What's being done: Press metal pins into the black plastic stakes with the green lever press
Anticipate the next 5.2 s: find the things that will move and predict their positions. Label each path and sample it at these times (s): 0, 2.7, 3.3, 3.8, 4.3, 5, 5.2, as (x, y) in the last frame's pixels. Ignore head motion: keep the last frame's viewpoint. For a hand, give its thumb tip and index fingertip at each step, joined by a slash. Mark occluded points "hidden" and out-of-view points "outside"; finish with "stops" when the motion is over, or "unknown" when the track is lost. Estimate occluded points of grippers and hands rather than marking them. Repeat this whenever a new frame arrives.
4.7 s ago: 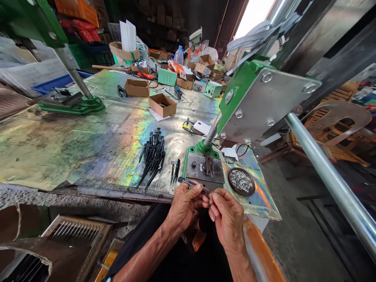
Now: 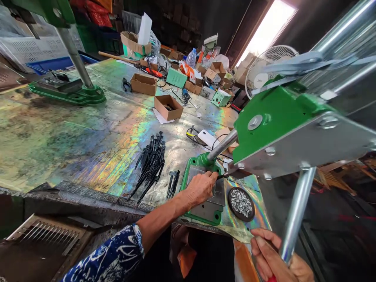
black plastic stake: (220, 176) (170, 182) stops
black plastic stake: hidden hidden (154, 189) (152, 185) (159, 180) (156, 183) (155, 185)
steel press lever with red grip: (297, 215) outside stops
left hand: (213, 184)/(216, 179) (146, 194)/(150, 190) (141, 196)/(145, 194) (144, 194)/(145, 193) (157, 188)/(155, 184) (160, 191)/(157, 185) (160, 192)/(157, 188)

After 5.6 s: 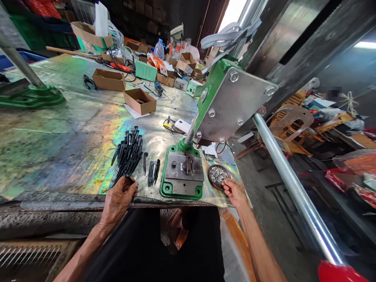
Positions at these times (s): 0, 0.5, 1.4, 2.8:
black plastic stake: (130, 180) (141, 183) (167, 192) (168, 188)
small metal pin: (223, 182) (221, 183) (188, 199) (184, 199)
left hand: (139, 183)/(135, 184) (154, 183)/(149, 184) (177, 189)/(174, 188) (181, 190)/(177, 191)
right hand: (224, 177)/(223, 179) (223, 178)/(224, 182) (190, 195)/(189, 194) (185, 196)/(186, 191)

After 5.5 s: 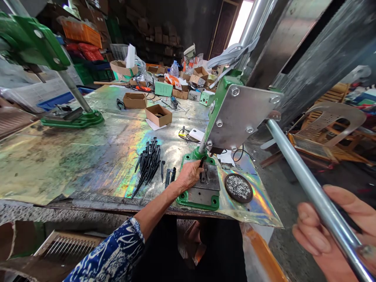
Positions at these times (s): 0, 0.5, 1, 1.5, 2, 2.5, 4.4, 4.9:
black plastic stake: (201, 163) (205, 161) (207, 163) (207, 162) (207, 164) (207, 162) (169, 176) (171, 179)
left hand: (202, 169)/(204, 171) (203, 170)/(205, 170) (203, 171)/(206, 170) (204, 171)/(207, 167) (203, 171)/(206, 169) (202, 172)/(205, 170) (170, 183)/(170, 178) (162, 176)/(162, 172)

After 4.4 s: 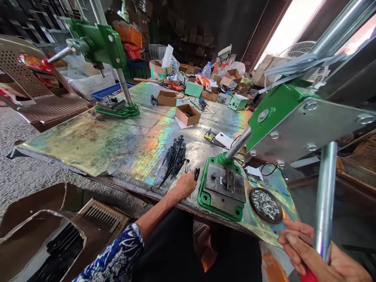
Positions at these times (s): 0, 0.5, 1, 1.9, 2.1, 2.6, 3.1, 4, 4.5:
black plastic stake: (187, 165) (187, 165) (188, 165) (183, 175) (186, 178) (198, 185) (222, 193) (215, 196) (219, 188)
small metal pin: hidden hidden hidden hidden hidden (269, 209) (249, 211) (228, 211) (229, 199)
left hand: (194, 182)/(194, 176) (186, 173)/(187, 169) (184, 173)/(184, 167) (187, 184)/(183, 183) (190, 186)/(186, 185) (204, 193)/(198, 193) (231, 200)/(223, 198) (226, 202)/(221, 200) (232, 196)/(226, 195)

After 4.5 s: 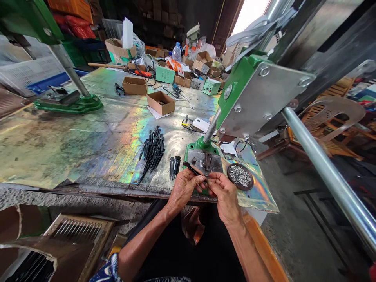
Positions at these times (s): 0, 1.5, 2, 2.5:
black plastic stake: (195, 172) (203, 150) (208, 153) (214, 152)
steel press lever with red grip: (330, 175) hidden hidden (285, 163)
left hand: (208, 176)/(204, 176) (206, 156)/(206, 157) (208, 159)/(210, 158) (210, 160)/(211, 157)

